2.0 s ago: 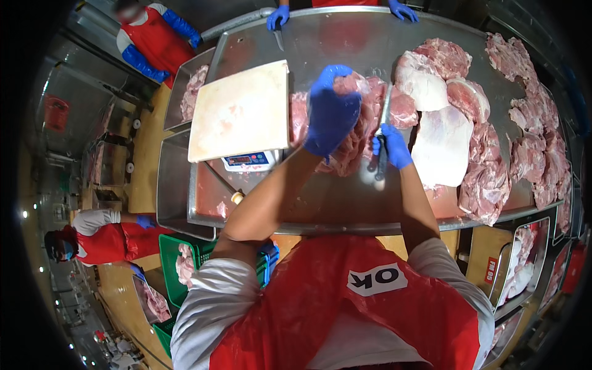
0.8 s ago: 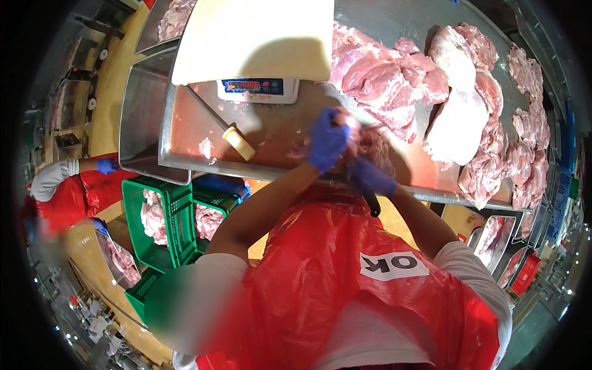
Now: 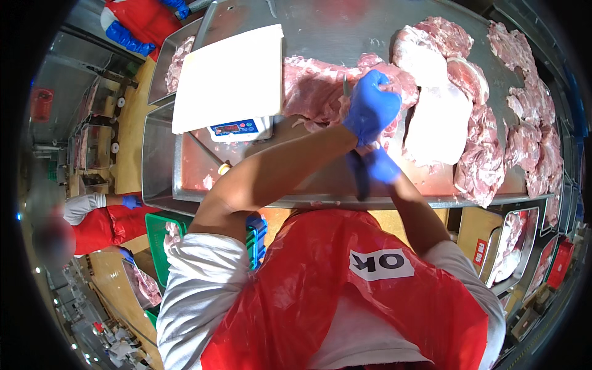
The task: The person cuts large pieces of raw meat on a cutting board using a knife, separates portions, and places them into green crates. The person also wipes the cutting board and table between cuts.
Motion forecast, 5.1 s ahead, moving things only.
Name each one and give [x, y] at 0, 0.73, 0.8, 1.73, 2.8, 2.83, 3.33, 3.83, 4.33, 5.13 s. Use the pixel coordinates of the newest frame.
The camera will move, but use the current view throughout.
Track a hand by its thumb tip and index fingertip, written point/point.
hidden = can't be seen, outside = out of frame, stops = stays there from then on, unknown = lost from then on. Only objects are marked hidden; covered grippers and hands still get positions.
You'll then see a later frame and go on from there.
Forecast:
long knife with black handle: [357, 162] [399, 159] [413, 167] [406, 165] [341, 130] [344, 134] [321, 218] [423, 184] [472, 157] [502, 197]
honing steel with cream handle: [213, 155] [213, 155] [213, 155] [213, 155] [204, 175] [202, 181] [326, 225] [378, 246] [324, 208] [361, 241]
floppy slab of pork trimming: [384, 106] [255, 0] [198, 6] hidden hidden hidden hidden hidden hidden hidden
thin ragged meat scrap: hidden [301, 164] [301, 164] [272, 152] hidden hidden hidden hidden hidden hidden
left hand: [395, 95]/[391, 91] outside outside [281, 142]/[282, 134] [238, 180]/[239, 180] [239, 191]/[239, 190] [322, 263]/[320, 254] [336, 277]/[335, 267] [274, 221]/[267, 214] [264, 236]/[253, 229]
right hand: [356, 151]/[348, 154] [397, 164]/[395, 163] [410, 168]/[410, 172] [405, 166]/[404, 171] [346, 164]/[350, 138] [352, 171]/[355, 145] [337, 227]/[334, 208] [390, 208]/[391, 195] [449, 178]/[448, 169] [431, 197]/[424, 198]

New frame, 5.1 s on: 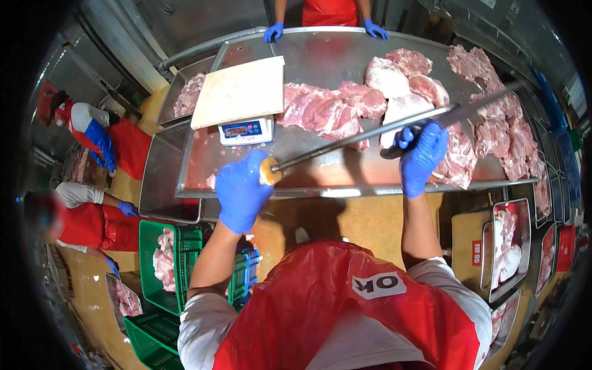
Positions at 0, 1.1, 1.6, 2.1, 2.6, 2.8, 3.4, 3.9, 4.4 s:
long knife with black handle: [450, 117] [397, 143] [334, 184] [391, 169] [375, 100] [368, 96] [363, 87] [352, 115] [364, 145]
honing steel with cream handle: [347, 142] [298, 147] [217, 130] [206, 165] [217, 155] stops
large pink chunk of pork: [310, 108] [310, 108] [310, 108] [310, 108] [316, 101] [320, 96] [322, 82] [315, 89] [308, 100]
lobed pink pork cut: [363, 105] [363, 105] [363, 105] [363, 105] [358, 103] [353, 103] [350, 83] [353, 92] [353, 92]
left hand: [269, 172]/[262, 158] [254, 184]/[248, 178] [213, 190]/[205, 184] [216, 187]/[211, 187] [284, 107]/[281, 110] [284, 108]/[289, 108] [334, 103]/[331, 91] [342, 111]/[328, 100] [335, 106]/[328, 101]
right hand: [397, 134]/[393, 139] [385, 156]/[383, 156] [355, 188]/[357, 187] [388, 171]/[382, 177] [374, 110]/[373, 114] [370, 104]/[372, 106] [365, 101]/[363, 100] [352, 121]/[354, 123] [371, 151]/[373, 154]

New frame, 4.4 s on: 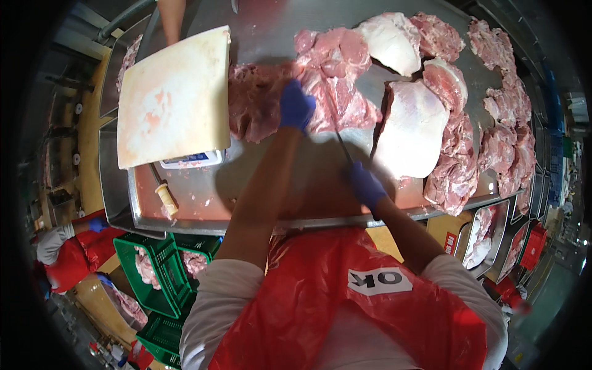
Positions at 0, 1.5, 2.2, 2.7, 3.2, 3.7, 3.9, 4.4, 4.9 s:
long knife with black handle: [346, 154] hidden [344, 146] [342, 144] [341, 142] [333, 140] [360, 156] [297, 90] [339, 98]
large pink chunk of pork: [268, 100] [270, 97] [274, 99] [269, 108] [269, 116] [259, 145] [255, 150] [279, 129] [296, 138]
left hand: [309, 96]/[300, 87] [301, 107]/[295, 101] [293, 108]/[290, 108] [294, 122]/[289, 117] [280, 148]/[276, 133] [255, 190]/[251, 174] [254, 191]/[238, 172] [291, 171]/[287, 149] [268, 173]/[244, 151]
right hand: [355, 167]/[356, 166] [321, 88]/[325, 85] [342, 157]/[346, 152] [325, 108]/[327, 103] [344, 148]/[347, 144] [341, 151]/[341, 148] [360, 166]/[361, 165] [292, 83]/[287, 90] [338, 109]/[328, 110]

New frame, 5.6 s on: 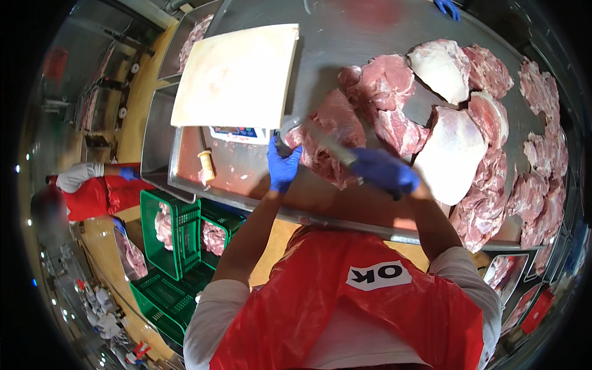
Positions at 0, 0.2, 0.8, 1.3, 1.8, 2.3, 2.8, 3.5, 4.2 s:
long knife with black handle: [344, 155] [376, 105] [387, 149] [410, 211] [269, 43] [380, 189] [376, 208] [373, 195] [382, 202]
large pink chunk of pork: [330, 139] [335, 145] [355, 160] [352, 160] [193, 71] [260, 128] [341, 171] [332, 166] [332, 166]
left hand: [297, 151]/[283, 137] [299, 156]/[300, 147] [340, 159]/[329, 138] [330, 167]/[327, 129] [166, 69]/[181, 47] [265, 125]/[278, 86] [254, 93]/[252, 80] [259, 29]/[250, 27] [262, 175]/[267, 173]
right hand: [355, 160]/[351, 156] [373, 116]/[365, 116] [386, 155]/[377, 151] [425, 165]/[414, 149] [248, 15]/[250, 11] [397, 122]/[392, 102] [394, 184]/[388, 186] [384, 178]/[381, 166] [393, 187]/[389, 177]

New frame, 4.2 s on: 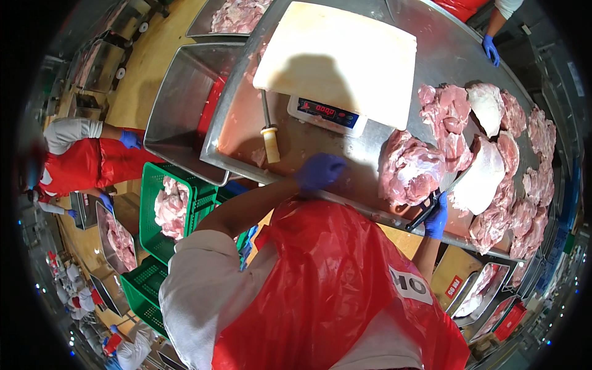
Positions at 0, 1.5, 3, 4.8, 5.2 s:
long knife with black handle: [432, 206] [420, 247] [377, 63] [323, 95] [334, 146]
large pink chunk of pork: [412, 170] [425, 206] [347, 54] [332, 48] [332, 48]
fatty strip of pork: hidden hidden hidden [279, 27] outside
left hand: [343, 168]/[345, 166] [422, 200]/[430, 181] [325, 24]/[325, 22] [280, 9]/[274, 12] outside
right hand: [446, 194]/[438, 186] [444, 221]/[439, 207] [372, 70]/[371, 74] [312, 64]/[318, 67] [284, 107]/[287, 107]

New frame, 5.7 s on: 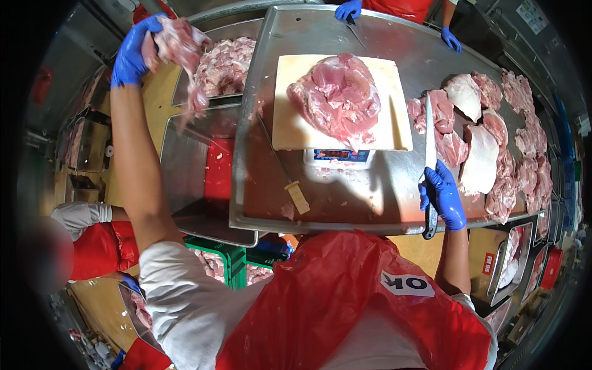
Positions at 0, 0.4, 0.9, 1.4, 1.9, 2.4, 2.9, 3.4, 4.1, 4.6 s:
long knife with black handle: [430, 162] [429, 162] [356, 115] [343, 122] [349, 118] [421, 129] [376, 144] [399, 122] [403, 59] [405, 99]
large pink chunk of pork: [336, 99] [336, 99] [336, 99] [336, 99] [336, 99] [336, 99] [336, 99] [336, 99] [358, 100] [375, 100]
small pink slice of pork: hidden hidden [356, 130] [341, 136] [340, 131] [335, 151] [333, 182] [189, 65] hidden hidden
left hand: [158, 29]/[169, 20] [250, 60]/[250, 53] [354, 145]/[350, 131] [344, 146]/[337, 138] [342, 149]/[333, 139] [331, 163]/[325, 154] [317, 191]/[314, 181] [241, 67]/[234, 47] [371, 139]/[364, 126] [367, 119]/[366, 79]
right hand: [427, 168]/[423, 165] [425, 172]/[422, 175] [376, 121]/[371, 115] [363, 124]/[356, 120] [370, 126]/[367, 118] [436, 134]/[427, 124] [388, 145]/[383, 139] [391, 134]/[385, 135] [403, 66]/[397, 63] [402, 101]/[395, 98]

